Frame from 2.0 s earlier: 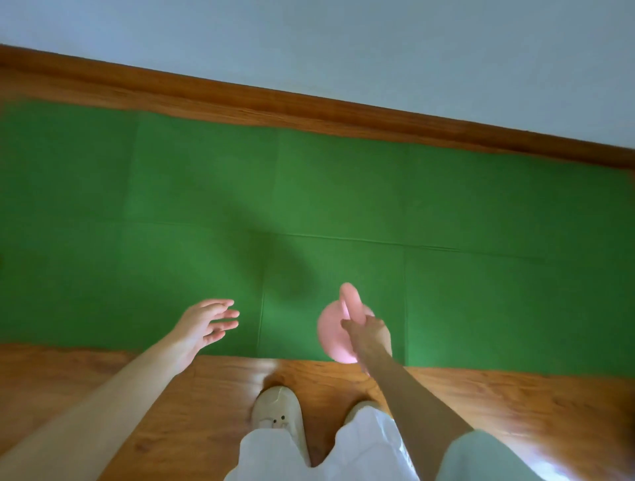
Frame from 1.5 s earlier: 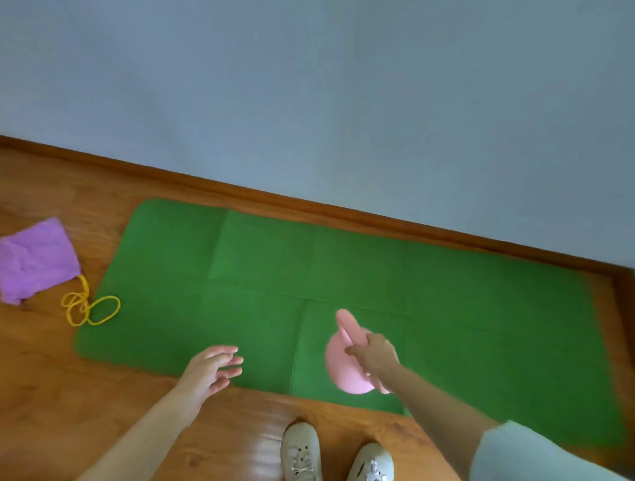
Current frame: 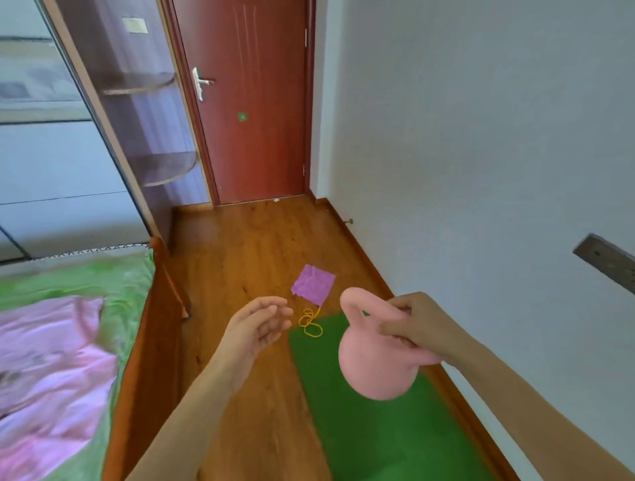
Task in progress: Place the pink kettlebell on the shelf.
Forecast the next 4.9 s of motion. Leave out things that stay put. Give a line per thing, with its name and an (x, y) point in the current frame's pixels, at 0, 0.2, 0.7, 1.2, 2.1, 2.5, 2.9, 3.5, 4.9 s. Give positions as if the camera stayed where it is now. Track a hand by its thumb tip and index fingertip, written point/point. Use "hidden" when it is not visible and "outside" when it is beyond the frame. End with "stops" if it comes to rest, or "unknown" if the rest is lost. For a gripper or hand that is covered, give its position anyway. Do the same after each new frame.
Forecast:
pink kettlebell: (379, 349) (320, 337) (225, 258) (210, 202) (212, 142) (205, 123) (199, 116) (188, 115) (188, 132)
left hand: (277, 304)/(290, 303) (218, 304)/(231, 300) (131, 235)/(137, 228) (149, 181)/(156, 177) (161, 124)/(168, 125) (162, 112)/(167, 112) (165, 113)/(168, 110) (162, 112)/(165, 110) (172, 125)/(172, 124)
right hand: (377, 328)/(376, 325) (317, 315)/(317, 313) (223, 243)/(217, 239) (204, 186)/(204, 186) (205, 131)/(207, 134) (200, 113)/(200, 116) (196, 110)/(197, 109) (185, 109)/(187, 108) (184, 125)/(184, 126)

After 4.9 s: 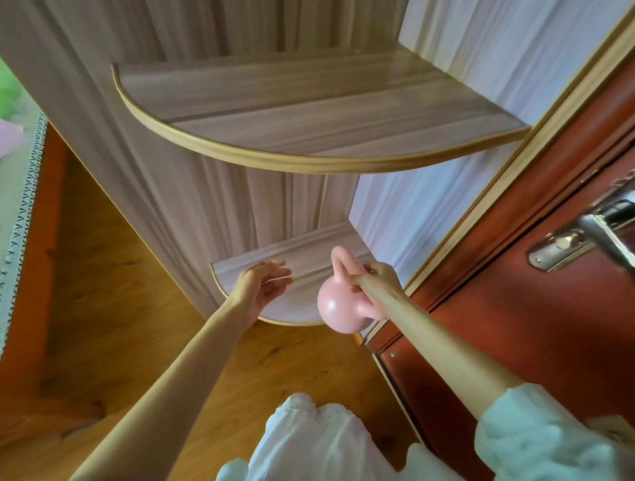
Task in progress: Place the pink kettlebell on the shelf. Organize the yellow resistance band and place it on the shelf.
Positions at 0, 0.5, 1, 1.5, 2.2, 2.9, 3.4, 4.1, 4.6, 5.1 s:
pink kettlebell: (346, 296) (353, 264) (354, 251) (356, 251) (358, 246) (358, 246) hidden hidden hidden hidden
left hand: (279, 267)/(287, 263) (289, 258)/(294, 256) (289, 254)/(293, 250) (275, 259)/(281, 253) (218, 267)/(224, 252) outside unknown
right hand: (349, 277)/(351, 278) (351, 249)/(352, 252) (355, 238)/(355, 241) (368, 247)/(369, 245) (361, 237)/(351, 233) outside outside unknown

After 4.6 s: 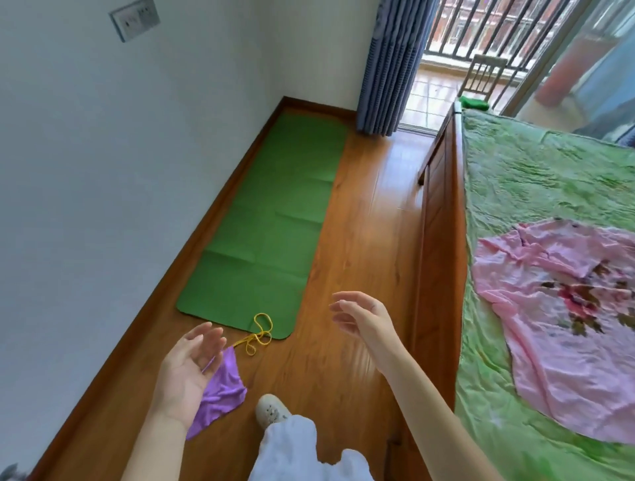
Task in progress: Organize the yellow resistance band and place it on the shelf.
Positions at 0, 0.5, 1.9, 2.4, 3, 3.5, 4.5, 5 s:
yellow resistance band: (257, 334) (257, 334) (257, 334) (256, 335) (255, 337) (250, 326) (230, 284) (232, 299)
purple cloth: (220, 392) (220, 392) (220, 392) (220, 392) (220, 392) (220, 392) (231, 324) (230, 335)
left hand: (202, 335)/(212, 324) (187, 266)/(193, 256) (234, 327)/(237, 321) (242, 329)/(246, 327) (255, 339)/(251, 333) (247, 323)/(246, 327) (227, 273)/(230, 274) (228, 298)/(227, 294)
right hand: (340, 300)/(331, 297) (271, 247)/(263, 241) (253, 316)/(251, 316) (255, 334)/(253, 334) (258, 335)/(255, 332) (248, 322)/(246, 319) (230, 273)/(229, 273) (230, 288)/(229, 287)

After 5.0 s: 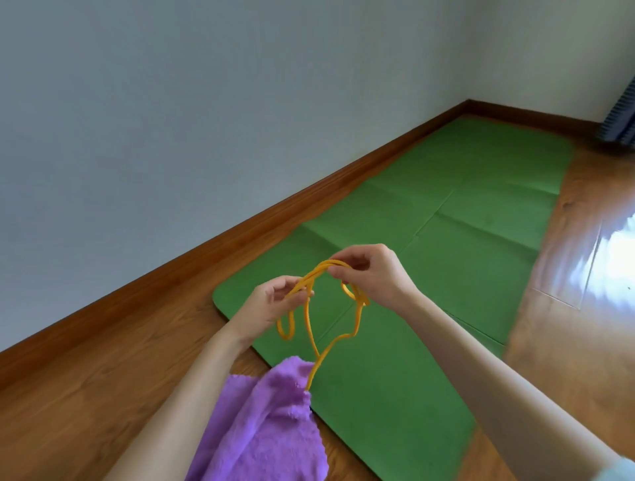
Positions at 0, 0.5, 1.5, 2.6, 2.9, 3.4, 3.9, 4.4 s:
yellow resistance band: (323, 298) (332, 334) (336, 305) (319, 329) (310, 327) (311, 328) (297, 286) (295, 109)
purple cloth: (265, 426) (250, 452) (190, 459) (178, 436) (135, 366) (176, 363) (148, 367) (148, 367)
left hand: (312, 294)/(313, 287) (294, 385)/(297, 367) (122, 388)/(125, 379) (183, 410)/(198, 393) (111, 319)/(105, 311) (159, 371)/(158, 350) (245, 312)/(226, 271) (316, 159)/(317, 140)
right hand: (328, 269)/(327, 264) (342, 299)/(343, 296) (369, 271)/(370, 267) (344, 288)/(346, 283) (341, 284)/(343, 279) (342, 288)/(343, 283) (323, 246)/(322, 240) (323, 49)/(318, 33)

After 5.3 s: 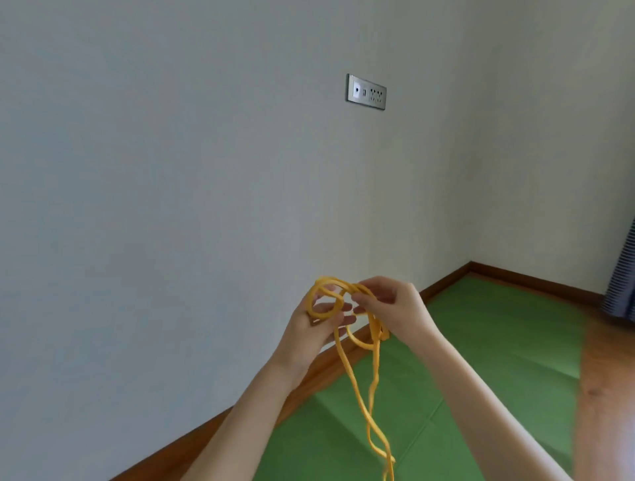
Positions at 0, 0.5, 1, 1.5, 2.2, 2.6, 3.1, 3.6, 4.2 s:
yellow resistance band: (350, 327) outside outside outside outside outside outside outside outside
left hand: (342, 309)/(343, 292) (312, 452)/(309, 439) outside/(320, 455) outside/(287, 464) (305, 475)/outside outside outside (241, 434)/(257, 441) (256, 450)/(264, 461)
right hand: (354, 297)/(352, 294) outside/(310, 470) outside outside outside (326, 476)/outside (330, 473)/(337, 467) outside outside

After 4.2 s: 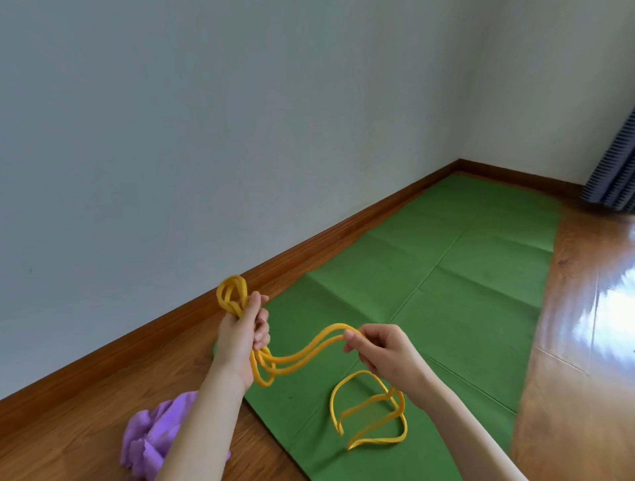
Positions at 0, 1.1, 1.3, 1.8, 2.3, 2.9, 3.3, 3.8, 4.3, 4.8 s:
yellow resistance band: (303, 355) (344, 371) (332, 374) (265, 342) (317, 353) (292, 350) (292, 350) (244, 358) (322, 370) (323, 400)
left hand: (258, 291)/(268, 301) (360, 375)/(358, 373) (350, 362)/(349, 368) (269, 303)/(276, 309) (343, 317)/(346, 321) (296, 303)/(306, 301) (274, 289)/(287, 301) (228, 296)/(238, 311) (352, 344)/(345, 353) (350, 391)/(347, 383)
right hand: (342, 330)/(346, 355) (341, 360)/(350, 363) (345, 372)/(345, 366) (367, 340)/(367, 354) (325, 333)/(333, 358) (310, 368)/(315, 353) (291, 421)/(287, 377) (353, 380)/(360, 389) (346, 321)/(332, 340) (339, 357)/(318, 356)

